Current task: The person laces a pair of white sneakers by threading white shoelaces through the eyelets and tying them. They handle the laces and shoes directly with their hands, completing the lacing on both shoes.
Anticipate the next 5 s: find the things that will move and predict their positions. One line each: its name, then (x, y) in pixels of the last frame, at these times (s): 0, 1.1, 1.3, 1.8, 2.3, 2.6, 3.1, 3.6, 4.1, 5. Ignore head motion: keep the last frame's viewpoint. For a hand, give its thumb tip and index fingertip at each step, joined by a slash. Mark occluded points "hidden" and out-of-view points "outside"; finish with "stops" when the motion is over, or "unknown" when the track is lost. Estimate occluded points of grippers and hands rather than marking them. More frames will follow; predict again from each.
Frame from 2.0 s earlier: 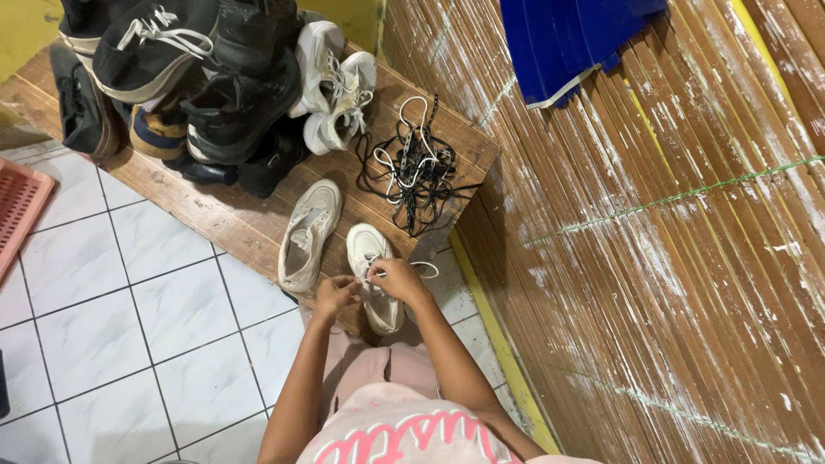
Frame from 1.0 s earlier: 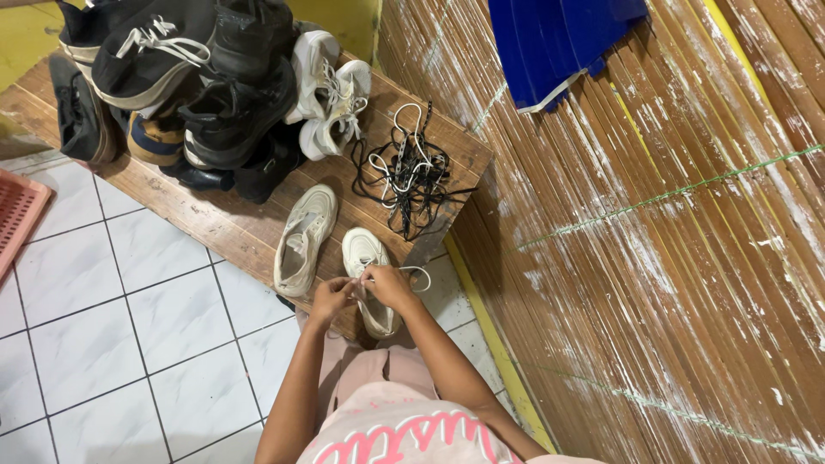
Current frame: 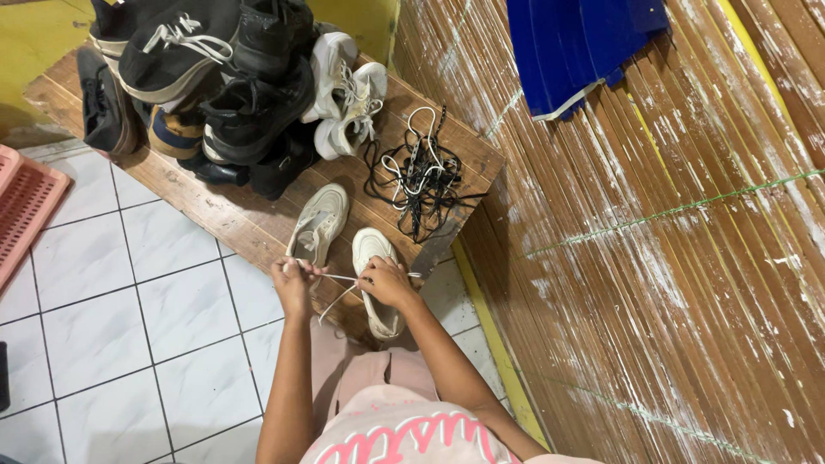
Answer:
white shoelace: (351, 280) (332, 299) (332, 288) (368, 267) (354, 247) (354, 244) (355, 257) (376, 268) stops
left hand: (292, 259)/(292, 260) (165, 312)/(155, 306) (183, 297)/(168, 290) (323, 253)/(322, 244) (345, 222)/(355, 223) (342, 223)/(340, 210) (328, 219)/(336, 214) (386, 261)/(383, 257) (378, 279)/(377, 275) (383, 279)/(378, 278)
right hand: (358, 286)/(361, 283) (363, 287)/(363, 280) (358, 277)/(359, 271) (372, 242)/(369, 237) (352, 248)/(357, 241) (352, 245)/(357, 237) (352, 264)/(355, 255) (378, 279)/(379, 273) (392, 272)/(388, 271) (390, 271)/(387, 269)

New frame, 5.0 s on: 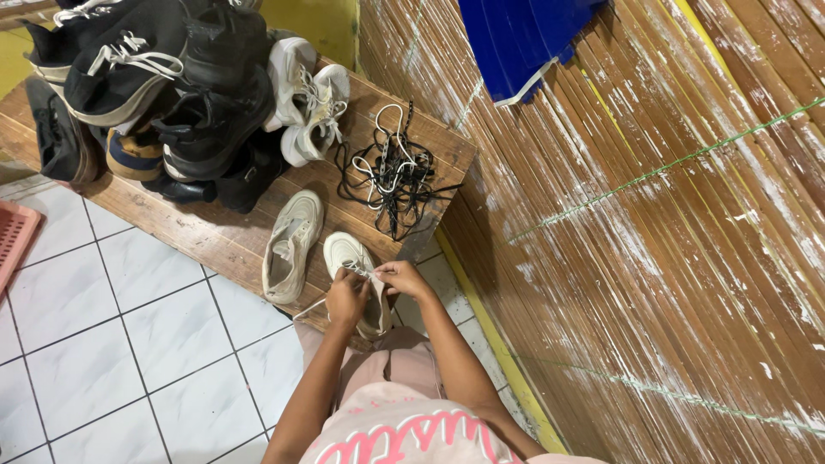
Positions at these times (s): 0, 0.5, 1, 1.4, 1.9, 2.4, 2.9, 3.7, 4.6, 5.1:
white shoelace: (358, 272) (361, 271) (377, 271) (369, 261) (387, 269) (379, 273) (364, 277) (368, 266) (360, 261) (355, 256)
left hand: (368, 281)/(364, 281) (368, 280)/(365, 277) (381, 278)/(375, 268) (377, 275)/(375, 268) (380, 278)/(376, 273) (355, 278)/(345, 276) (364, 299)/(346, 291) (354, 284)/(342, 280) (289, 251)/(282, 256) (298, 246)/(291, 240)
right hand: (376, 273)/(373, 272) (375, 274)/(373, 273) (411, 239)/(410, 237) (376, 263)/(377, 262) (457, 229)/(453, 227) (449, 222)/(443, 215) (359, 294)/(373, 259) (380, 280)/(388, 263) (422, 224)/(413, 225) (393, 233)/(390, 230)

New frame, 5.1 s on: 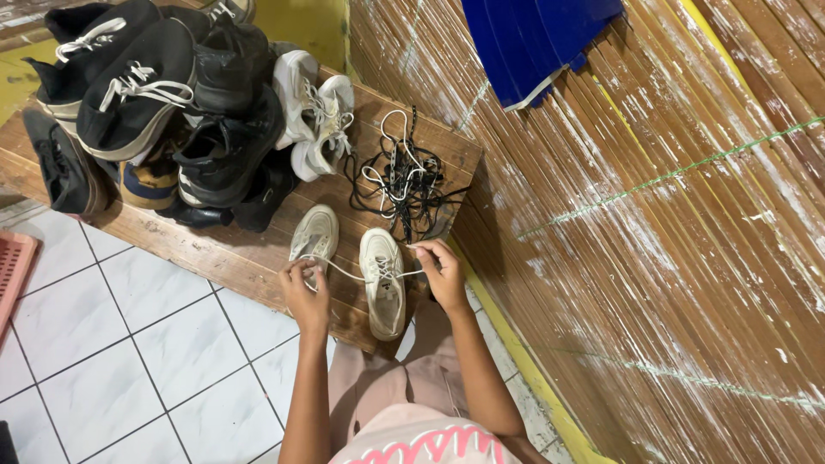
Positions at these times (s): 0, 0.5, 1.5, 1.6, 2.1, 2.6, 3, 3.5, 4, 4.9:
white shoelace: (380, 275) (372, 276) (372, 284) (372, 285) (371, 285) (370, 285) (372, 286) (371, 283) stops
left hand: (320, 268)/(312, 263) (382, 295)/(370, 285) (362, 289)/(366, 293) (362, 289)/(366, 293) (365, 290)/(366, 290) (366, 289)/(364, 289) (370, 293)/(365, 291) (364, 293)/(362, 289) (366, 292)/(365, 290) (343, 282)/(342, 281)
right hand: (419, 250)/(415, 248) (382, 272)/(380, 266) (383, 288)/(385, 285) (379, 292)/(381, 288) (376, 292)/(378, 287) (378, 291)/(379, 287) (375, 293)/(377, 288) (373, 292)/(378, 288) (373, 292)/(373, 289) (373, 297)/(366, 282)

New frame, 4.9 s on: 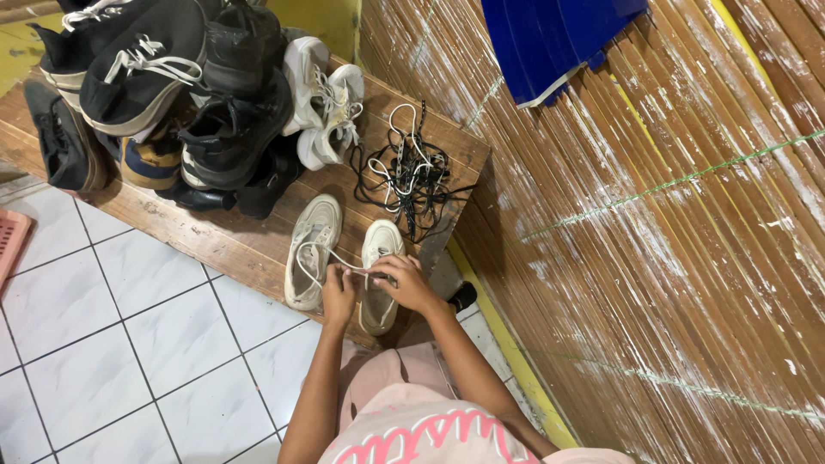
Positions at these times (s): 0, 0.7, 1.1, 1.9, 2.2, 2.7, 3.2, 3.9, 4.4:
white shoelace: (367, 272) (363, 270) (352, 273) (344, 277) (368, 266) (376, 270) (375, 272) (355, 271) (350, 267)
left hand: (346, 270)/(345, 269) (338, 267)/(338, 266) (305, 266)/(307, 266) (249, 286)/(239, 287) (368, 283)/(357, 271) (375, 290)/(363, 284) (375, 295)/(361, 290) (357, 295)/(355, 296) (321, 234)/(336, 237)
right hand: (376, 286)/(370, 270) (382, 267)/(377, 261) (358, 288)/(361, 277) (374, 292)/(379, 268) (384, 283)/(389, 272) (396, 278)/(402, 271) (393, 286)/(398, 278) (355, 280)/(351, 265) (349, 271)/(349, 265)

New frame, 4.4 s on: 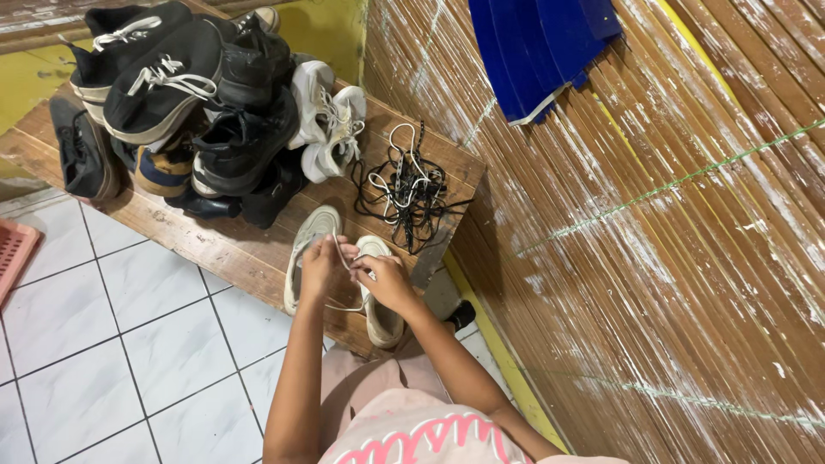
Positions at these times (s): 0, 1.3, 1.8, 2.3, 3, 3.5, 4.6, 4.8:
white shoelace: (355, 269) (387, 269) stops
left hand: (328, 238)/(343, 241) (380, 263)/(390, 246) (394, 271)/(391, 267) (388, 284)/(388, 279) (378, 284)/(380, 277) (382, 284)/(378, 280) stops
right hand: (354, 272)/(353, 266) (392, 287)/(396, 284) (403, 290)/(397, 284) stops

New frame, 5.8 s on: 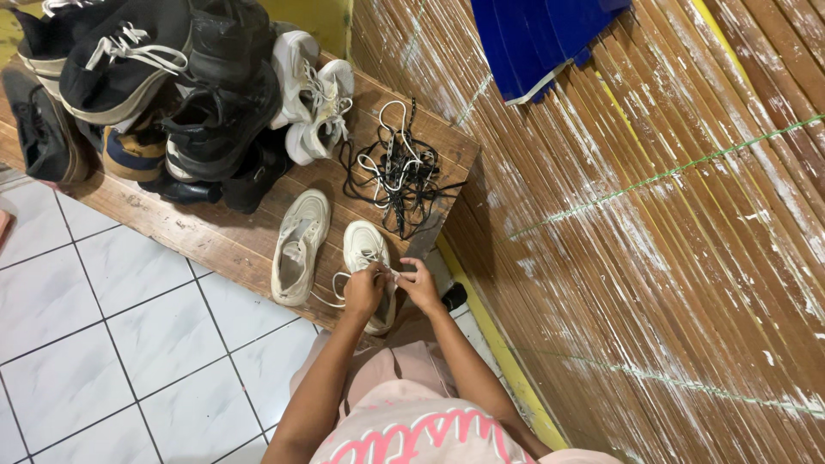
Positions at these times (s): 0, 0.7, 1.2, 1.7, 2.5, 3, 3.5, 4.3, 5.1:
left hand: (386, 275)/(383, 272) (384, 273)/(383, 270) (387, 272)/(385, 270) (390, 273)/(387, 271) (387, 274)/(386, 268) (388, 276)/(386, 271) (390, 270)/(386, 269) (383, 273)/(386, 267) (393, 276)/(395, 255)
right hand: (396, 277)/(402, 259) (396, 273)/(403, 266) (396, 273)/(403, 268) (398, 272)/(405, 268) (392, 274)/(396, 268) (399, 276)/(400, 268) (395, 276)/(399, 267) (398, 271)/(398, 262) (406, 263)/(406, 265)

